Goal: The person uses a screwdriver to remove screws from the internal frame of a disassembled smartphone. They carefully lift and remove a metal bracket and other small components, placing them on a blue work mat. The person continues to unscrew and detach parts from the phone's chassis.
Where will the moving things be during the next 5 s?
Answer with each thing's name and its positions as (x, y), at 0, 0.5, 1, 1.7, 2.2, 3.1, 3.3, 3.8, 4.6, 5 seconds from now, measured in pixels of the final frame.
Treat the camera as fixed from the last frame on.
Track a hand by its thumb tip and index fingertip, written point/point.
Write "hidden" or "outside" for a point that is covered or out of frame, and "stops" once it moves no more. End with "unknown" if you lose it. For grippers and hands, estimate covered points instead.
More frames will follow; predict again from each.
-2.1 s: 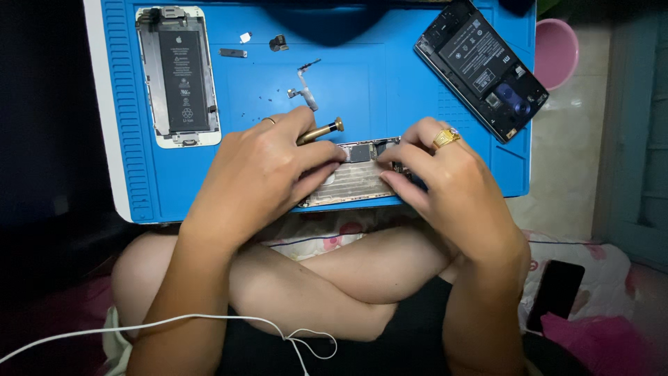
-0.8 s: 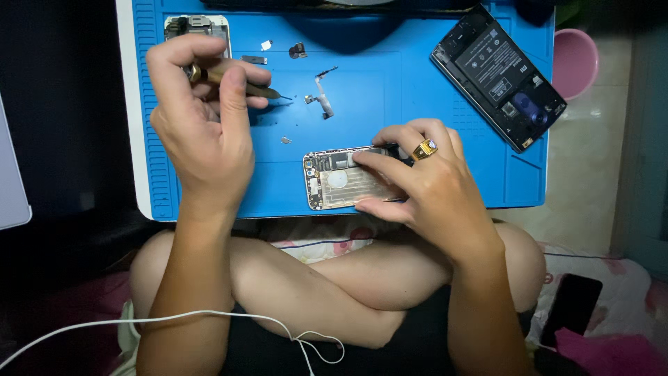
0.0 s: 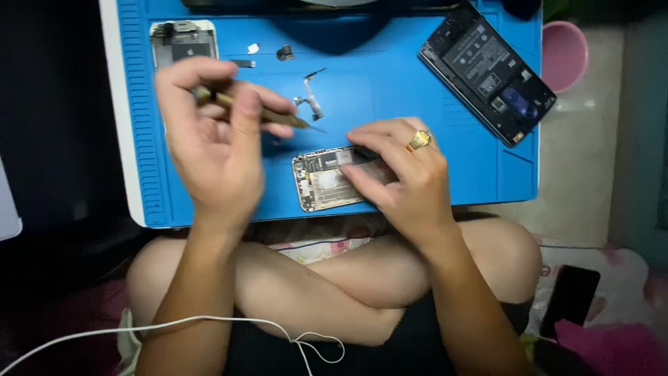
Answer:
brass precision screwdriver: (257, 111) (305, 127) (306, 128) (308, 131) (317, 133) hidden hidden hidden hidden hidden
open gold phone chassis: (353, 178) (359, 176) (358, 175) (361, 176) (362, 176) (362, 177) (361, 179) (361, 178) (367, 178) (367, 181)
left hand: (249, 88)/(229, 75) (303, 111)/(283, 95) (303, 111)/(285, 96) (312, 119)/(292, 101) (336, 133)/(321, 111) (362, 145)/(369, 114) (364, 134)/(386, 114) (368, 133)/(392, 115) (386, 158)/(402, 117) (363, 153)/(407, 130)
right hand: (342, 158)/(351, 138) (349, 147)/(362, 151) (350, 146)/(363, 154) (343, 163)/(359, 137) (355, 161)/(366, 141) (357, 160)/(365, 142) (355, 160)/(365, 142) (357, 158)/(367, 143) (370, 160)/(375, 140) (361, 154)/(373, 134)

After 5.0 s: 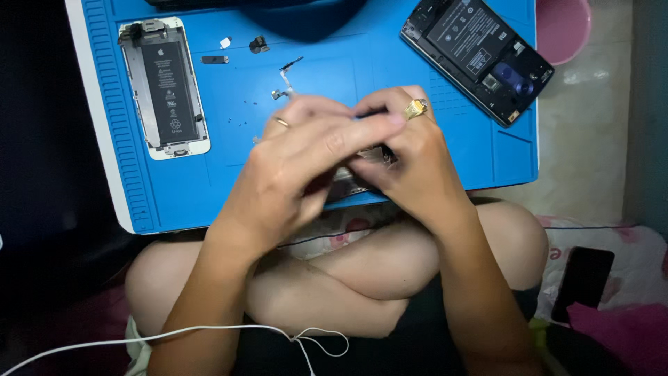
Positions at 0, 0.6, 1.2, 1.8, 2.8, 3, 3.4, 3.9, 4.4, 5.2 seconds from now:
brass precision screwdriver: hidden hidden hidden (192, 106) (256, 128) (259, 133) (266, 142) (267, 134) (297, 138) (234, 47)
open gold phone chassis: (354, 173) (352, 171) (348, 169) (343, 164) (313, 96) (317, 100) (326, 110) (326, 105) (348, 124) (370, 154)
left hand: (342, 145)/(384, 117) (344, 138)/(382, 108) (341, 142)/(372, 108) (194, 106)/(75, 56) (307, 124)/(297, 115) (310, 127)/(300, 121) (318, 138)/(308, 132) (318, 130)/(308, 117) (347, 146)/(325, 142) (247, 47)/(243, 33)
right hand: (346, 146)/(357, 123) (340, 149)/(353, 130) (341, 153)/(353, 129) (338, 196)/(335, 131) (363, 140)/(349, 111) (364, 140)/(352, 113) (367, 142)/(354, 121) (374, 141)/(361, 121) (331, 171)/(387, 74) (366, 189)/(359, 111)

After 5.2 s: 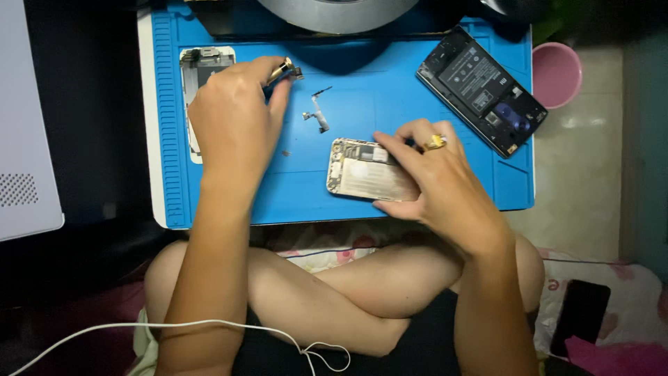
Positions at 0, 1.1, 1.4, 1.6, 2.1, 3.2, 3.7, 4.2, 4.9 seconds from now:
brass precision screwdriver: (273, 76) (325, 153) (328, 165) (329, 164) (306, 145) (310, 150) (311, 150) (310, 151) (313, 155)
open gold phone chassis: (384, 173) (365, 176) stops
small black camera module: (295, 73) (351, 161) (345, 160) (341, 159) (331, 157) (329, 158) (328, 159) hidden hidden
left hand: (284, 77)/(282, 65) (348, 178)/(337, 156) (339, 175)/(349, 160) (337, 172)/(341, 162) (317, 155)/(306, 154) (319, 159)/(304, 155) (318, 160)/(303, 157) (316, 162)/(309, 155) (316, 166)/(306, 161)
right hand: (377, 206)/(375, 136) (362, 155)/(367, 168) (360, 161)/(362, 173) (360, 161)/(361, 177) (341, 171)/(342, 152) (337, 172)/(338, 154) stops

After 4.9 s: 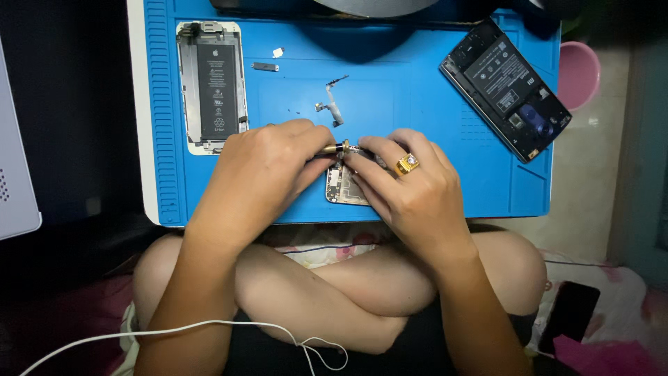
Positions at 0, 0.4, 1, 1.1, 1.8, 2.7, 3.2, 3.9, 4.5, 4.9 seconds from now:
brass precision screwdriver: (326, 150) (331, 152) (315, 129) (305, 122) (252, 90) (284, 43) (345, 154) (336, 148) (332, 137) (336, 134)
small silver metal bracket: (278, 52) (278, 52) (278, 52) (278, 52) (278, 52) hidden hidden (357, 168) (339, 155) (337, 156)
left hand: (329, 163)/(318, 157) (333, 161)/(315, 162) (314, 139)/(318, 127) (304, 128)/(310, 116) (259, 102)/(256, 86) (289, 53)/(273, 53) (373, 166)/(324, 178) (348, 161)/(328, 164) (331, 147)/(317, 144) (331, 142)/(323, 142)
right hand: (353, 167)/(351, 155) (350, 168)/(345, 154) (347, 173)/(335, 153) (345, 175)/(334, 156) (343, 203)/(344, 151) (347, 197)/(350, 156) (373, 176)/(369, 172) (355, 170)/(360, 178) (346, 173)/(345, 160) (345, 173)/(346, 157)

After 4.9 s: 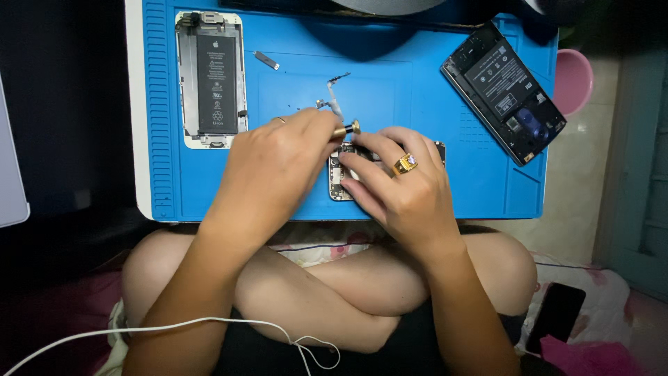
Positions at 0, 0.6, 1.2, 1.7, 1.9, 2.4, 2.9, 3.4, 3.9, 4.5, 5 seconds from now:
brass precision screwdriver: (336, 133) (219, 90) (213, 63) (238, 75) (240, 75) (293, 105) (310, 115) (310, 115) (312, 114) (318, 117) (325, 119)
left hand: (331, 140)/(322, 140) (240, 86)/(276, 76) (239, 57)/(219, 42) (265, 73)/(247, 62) (268, 75)/(250, 66) (319, 104)/(301, 89) (337, 119)/(320, 102) (337, 118)/(320, 104) (339, 120)/(322, 105) (336, 131)/(308, 78) (340, 132)/(320, 84)
right hand: (344, 171)/(345, 156) (341, 174)/(337, 153) (338, 174)/(334, 155) (339, 179)/(336, 145) (339, 174)/(341, 145) (348, 161)/(358, 149) (347, 160)/(359, 164) (347, 161)/(357, 163) (346, 160)/(358, 161) (337, 169)/(335, 157) (339, 166)/(339, 160)

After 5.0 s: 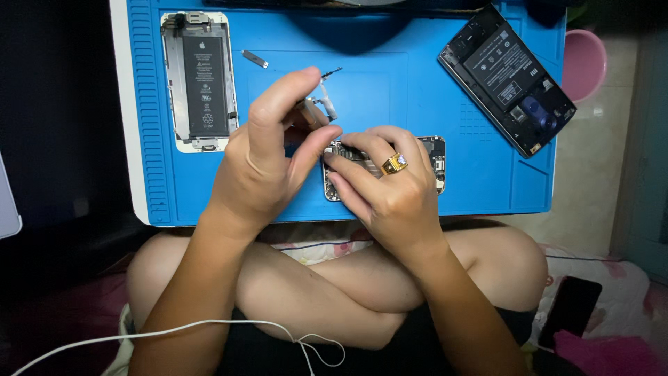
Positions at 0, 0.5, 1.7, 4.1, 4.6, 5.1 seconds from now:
brass precision screwdriver: (315, 117) hidden hidden (400, 216) hidden hidden
left hand: (333, 129)/(306, 81) (335, 141)/(357, 124) (330, 138)/(355, 109) (402, 217)/(382, 175) unknown
right hand: (333, 164)/(333, 158) (332, 162)/(338, 160) (334, 163)/(332, 153) (413, 249)/(424, 242) (362, 213)/(370, 216) (340, 199)/(344, 197)

